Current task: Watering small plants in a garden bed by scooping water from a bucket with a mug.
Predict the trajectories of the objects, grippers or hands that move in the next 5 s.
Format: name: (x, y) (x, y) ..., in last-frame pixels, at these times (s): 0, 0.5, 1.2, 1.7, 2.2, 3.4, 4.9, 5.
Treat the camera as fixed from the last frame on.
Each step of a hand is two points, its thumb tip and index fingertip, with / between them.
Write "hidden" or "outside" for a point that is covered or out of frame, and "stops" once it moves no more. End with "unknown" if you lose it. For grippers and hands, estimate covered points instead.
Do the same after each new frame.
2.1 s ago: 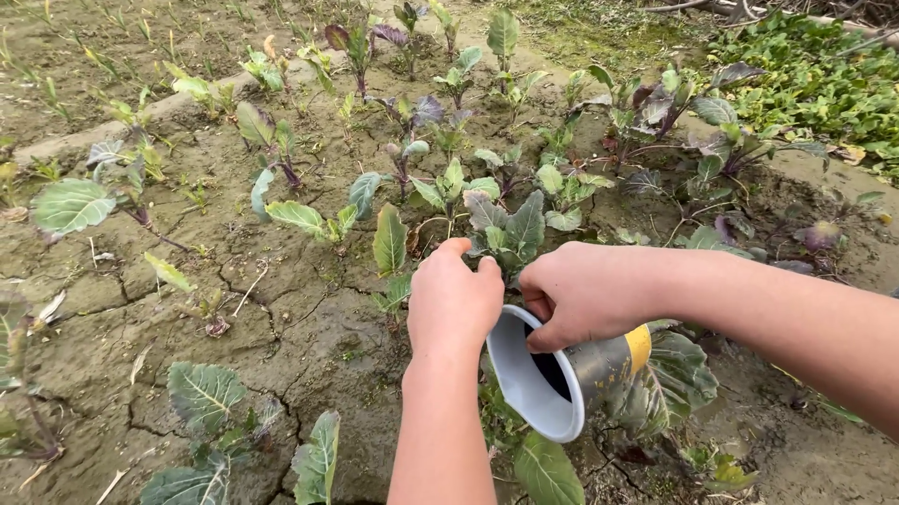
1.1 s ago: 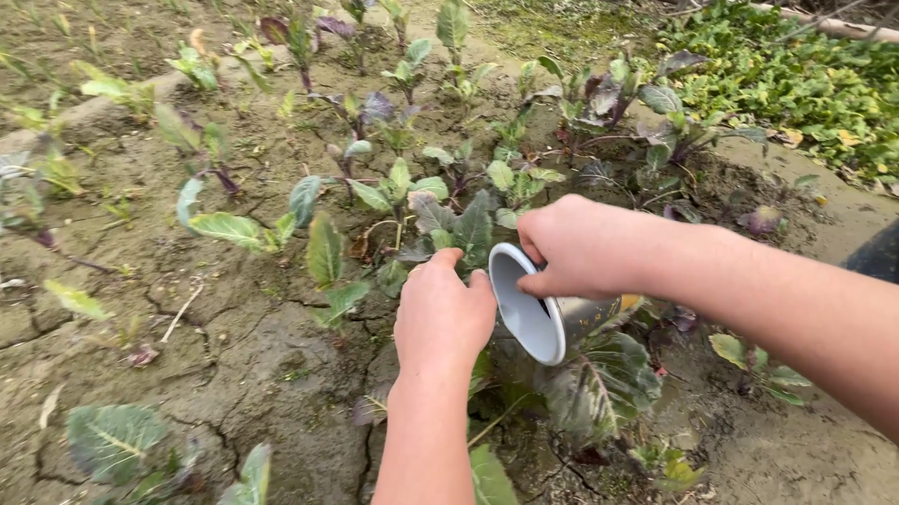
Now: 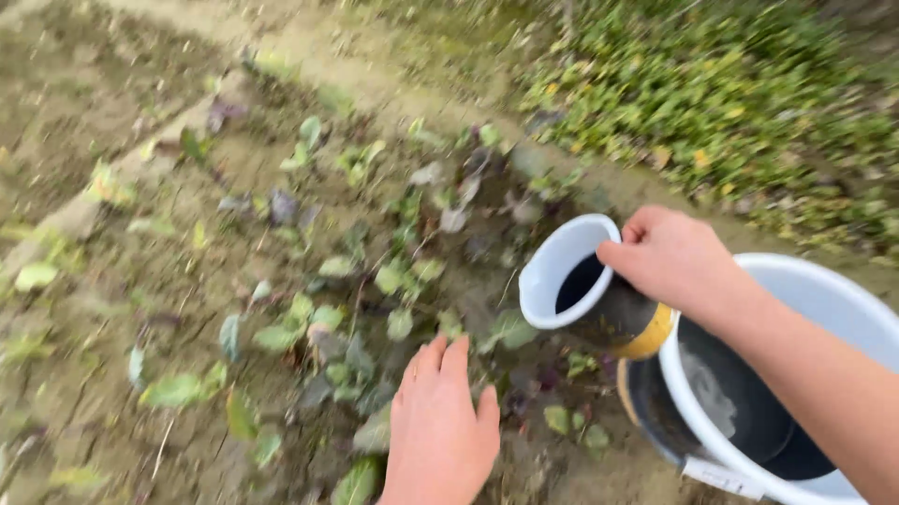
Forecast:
black and yellow mug with white interior: (597, 290) (778, 300) (790, 363) (732, 398) (699, 396) (778, 348) (269, 269) (269, 268)
left hand: (488, 388)/(462, 341) (546, 350)/(525, 293) (635, 380)/(627, 323) (674, 380)/(646, 305) (674, 359)/(658, 305) (583, 307)/(556, 251) outside outside
right hand: (608, 248)/(637, 260) (778, 258)/(841, 262) (814, 362)/(851, 381) (745, 399)/(765, 408) (735, 398)/(724, 397) (847, 344)/(822, 320) (288, 253)/(293, 253) (286, 252)/(290, 249)

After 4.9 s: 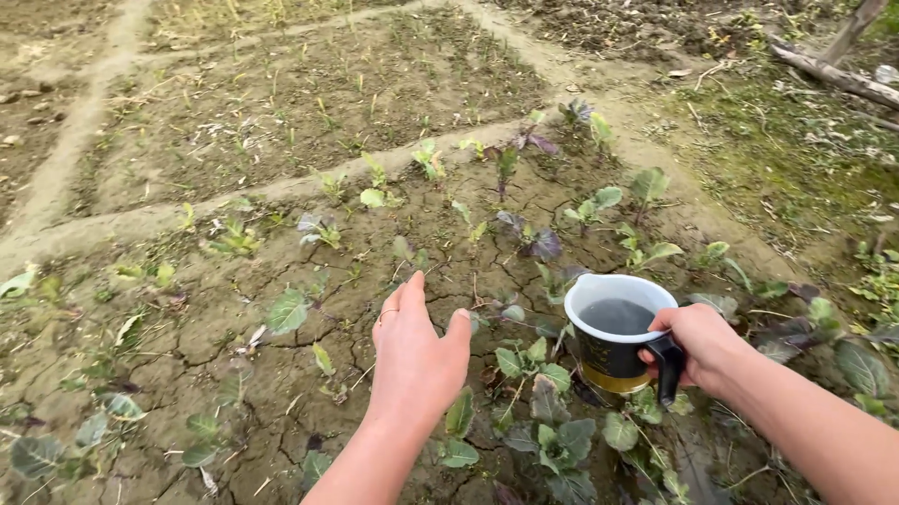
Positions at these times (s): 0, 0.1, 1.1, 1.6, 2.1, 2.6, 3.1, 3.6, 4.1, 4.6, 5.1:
black and yellow mug with white interior: (620, 331) (618, 330) (550, 323) (430, 351) (339, 419) (303, 496) outside outside outside outside outside
left hand: (458, 309)/(415, 276) (452, 309)/(411, 276) (365, 348)/(328, 311) (192, 407)/(164, 376) outside/(42, 489) outside outside outside outside outside outside
right hand: (655, 333)/(650, 331) (653, 330)/(647, 326) (581, 316)/(582, 312) (458, 342)/(456, 342) (366, 409)/(377, 390) (331, 472)/(331, 454) outside outside outside outside outside

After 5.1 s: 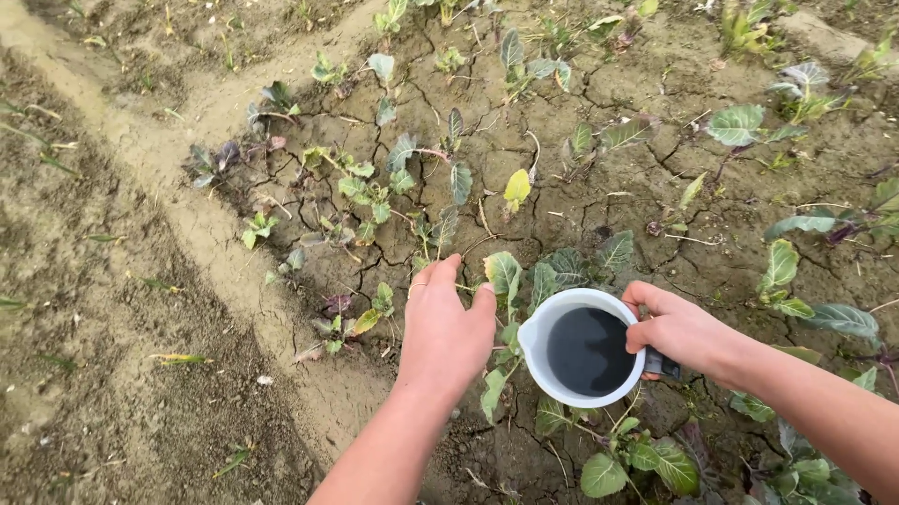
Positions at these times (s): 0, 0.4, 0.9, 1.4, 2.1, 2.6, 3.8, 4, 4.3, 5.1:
black and yellow mug with white interior: (584, 348) (530, 380) (500, 390) (488, 383) (480, 382) (487, 373) (384, 292) (389, 292) (369, 285) (326, 256)
left hand: (485, 285)/(452, 255) (428, 315)/(404, 289) (386, 329)/(363, 302) (367, 323)/(347, 298) (323, 319)/(315, 301) (263, 329)/(274, 319) (173, 311)/(191, 303) (167, 312)/(187, 304) (142, 305)/(159, 297) (63, 268)/(87, 264)
right hand: (632, 346)/(629, 328) (566, 376)/(562, 359) (536, 376)/(529, 362) (521, 368)/(512, 357) (505, 364)/(501, 354) (513, 354)/(506, 344) (405, 280)/(410, 269) (410, 281)/(415, 272) (392, 276)/(393, 265) (349, 244)/(352, 230)

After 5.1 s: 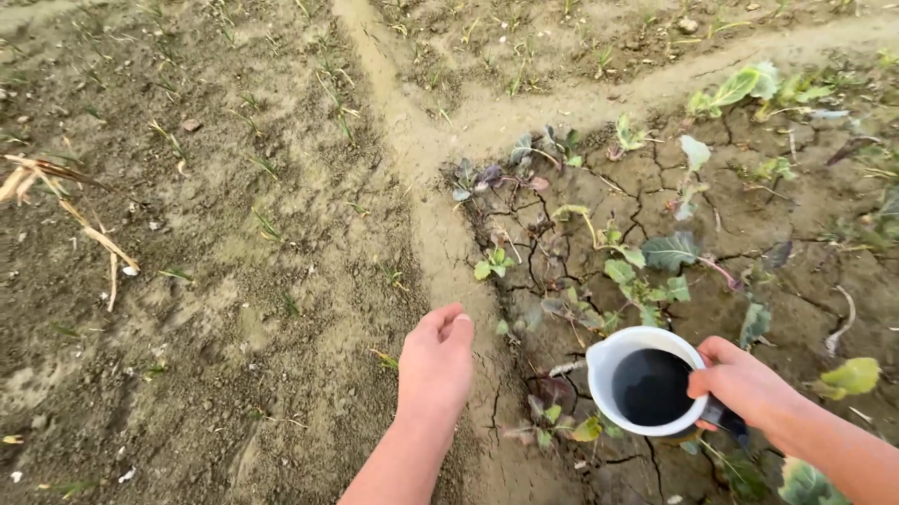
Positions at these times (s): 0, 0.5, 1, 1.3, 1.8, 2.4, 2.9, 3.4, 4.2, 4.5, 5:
black and yellow mug with white interior: (649, 383) (641, 417) (640, 421) (642, 401) (652, 338) (655, 306) (650, 281) (652, 227) (597, 225) (568, 218) (555, 215)
left hand: (464, 319)/(458, 306) (488, 334)/(481, 321) (491, 327)/(491, 317) (488, 319)/(487, 311) (510, 287)/(508, 282) (513, 253)/(512, 252) (506, 217)/(501, 217) (519, 146)/(513, 151) (492, 113)/(491, 124) (454, 110)/(458, 117) (438, 119)/(443, 125)
right hand: (692, 389)/(706, 376) (683, 419)/(679, 407) (683, 422)/(676, 406) (682, 401)/(679, 391) (684, 338)/(685, 331) (683, 304)/(689, 296) (676, 274)/(683, 267) (679, 221)/(684, 220) (624, 226)/(637, 213) (590, 216)/(600, 205) (576, 213)/(588, 198)

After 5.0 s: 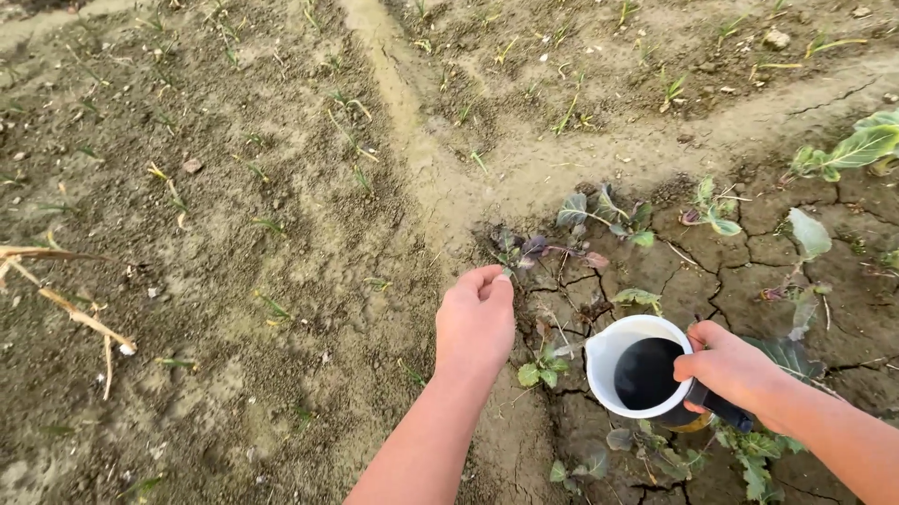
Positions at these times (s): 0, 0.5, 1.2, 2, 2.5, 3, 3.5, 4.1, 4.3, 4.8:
black and yellow mug with white interior: (646, 372) (641, 389) (636, 328) (594, 238) (584, 222) (582, 233) (588, 275) (617, 375) (629, 401) (660, 458)
left hand: (499, 280)/(501, 269) (464, 293)/(465, 274) (418, 299)/(418, 277) (416, 265)/(418, 248) (403, 262)/(412, 243) (404, 258)/(412, 243) (427, 290)/(430, 268) (464, 373)/(465, 344) (478, 394)/(476, 365) (511, 417)/(504, 383)
right hand: (679, 375)/(698, 358) (674, 389)/(686, 375) (659, 313)/(674, 310) (610, 201)/(621, 215) (596, 182)/(611, 197) (590, 191)/(608, 200) (602, 240)/(614, 251) (641, 351)/(650, 355) (653, 379)/(664, 386) (674, 440)/(686, 433)

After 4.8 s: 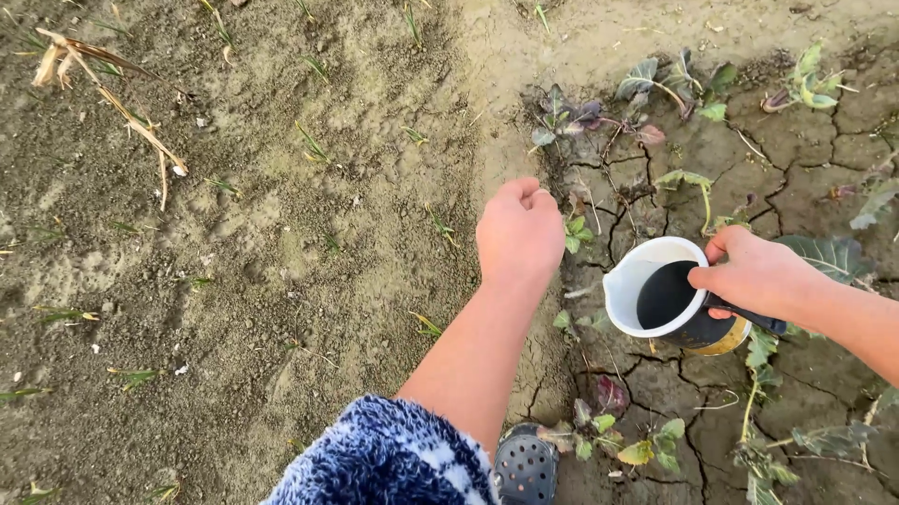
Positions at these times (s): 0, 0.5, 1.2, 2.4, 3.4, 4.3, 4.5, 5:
black and yellow mug with white interior: (674, 295) (695, 314) (874, 188) (849, 77) (838, 5) (879, 4) (878, 26) outside
left hand: (536, 200)/(534, 184) (568, 197)/(565, 182) outside/(679, 4) outside outside outside outside outside
right hand: (694, 278)/(709, 275) (718, 300)/(726, 293) outside (884, 47)/(898, 61) outside outside outside outside

